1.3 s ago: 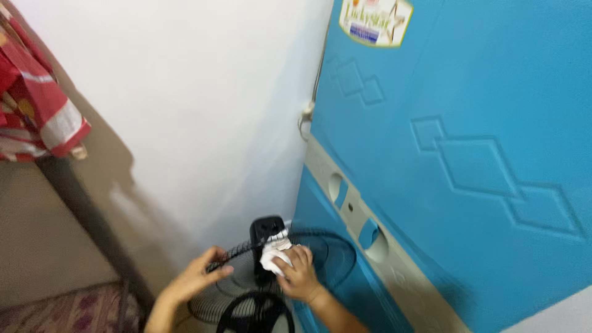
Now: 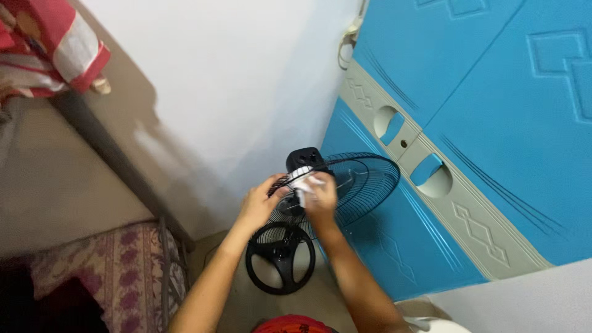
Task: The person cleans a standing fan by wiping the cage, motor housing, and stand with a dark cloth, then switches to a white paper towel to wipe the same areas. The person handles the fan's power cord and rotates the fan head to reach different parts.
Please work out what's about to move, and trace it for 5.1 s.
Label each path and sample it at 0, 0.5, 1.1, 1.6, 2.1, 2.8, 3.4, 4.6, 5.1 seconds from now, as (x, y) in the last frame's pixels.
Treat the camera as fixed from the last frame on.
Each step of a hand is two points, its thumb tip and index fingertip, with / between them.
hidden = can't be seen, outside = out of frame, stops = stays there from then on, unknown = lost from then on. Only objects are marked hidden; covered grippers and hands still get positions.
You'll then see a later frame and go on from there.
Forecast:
black standing fan: (310, 178) (301, 182) (306, 182) (329, 181) (336, 177) (330, 184) (331, 180) (276, 201) (280, 192)
crumpled white paper towel: (303, 181) (293, 195) (284, 206) (355, 177) (325, 208) (313, 239) (320, 219) (335, 174) (329, 189)
left hand: (287, 187)/(282, 174) (280, 197)/(272, 184) (280, 198)/(274, 186) (325, 190)/(311, 164) (327, 159)/(325, 149) (322, 162)/(321, 152) (318, 177)/(321, 161) (332, 266)/(290, 252) (287, 277)/(290, 264)
right hand: (308, 190)/(307, 182) (297, 208)/(286, 202) (289, 230)/(283, 225) (358, 183)/(357, 182) (325, 214)/(329, 203) (324, 222)/(321, 227) (322, 212)/(330, 213) (328, 180)/(334, 167) (332, 174)/(336, 167)

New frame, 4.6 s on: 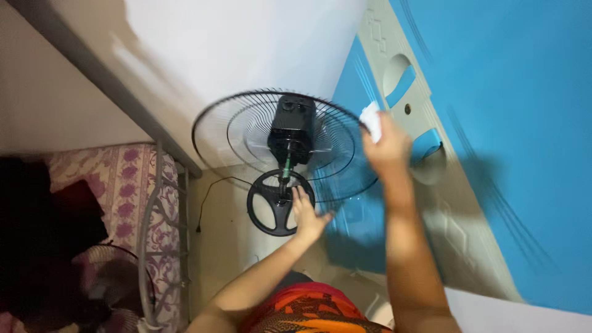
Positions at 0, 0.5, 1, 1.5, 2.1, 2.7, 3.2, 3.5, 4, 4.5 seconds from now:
black standing fan: (292, 131) (301, 121) (296, 129) (299, 128) (298, 143) (308, 148) (301, 151) (301, 151) (300, 138) (292, 145)
crumpled white paper towel: (371, 121) (356, 138) (321, 118) (316, 157) (312, 200) (332, 184) (272, 221) (258, 177) (267, 147) hidden
left hand: (334, 213)/(297, 186) (284, 210)/(291, 199) (251, 173)/(251, 172) (287, 137)/(290, 141) (282, 143)/(283, 146) (288, 145)/(293, 144) (281, 231)/(280, 202) (256, 178)/(251, 169) (275, 137)/(273, 139) (274, 158)/(289, 159)
right hand: (360, 126)/(374, 112) (365, 121)/(376, 113) (313, 130)/(321, 113) (323, 145)/(331, 141) (317, 196)/(331, 185) (326, 159)/(315, 158) (279, 201)/(267, 200) (292, 198)/(280, 200) (319, 133)/(321, 132) (311, 135)/(314, 137)

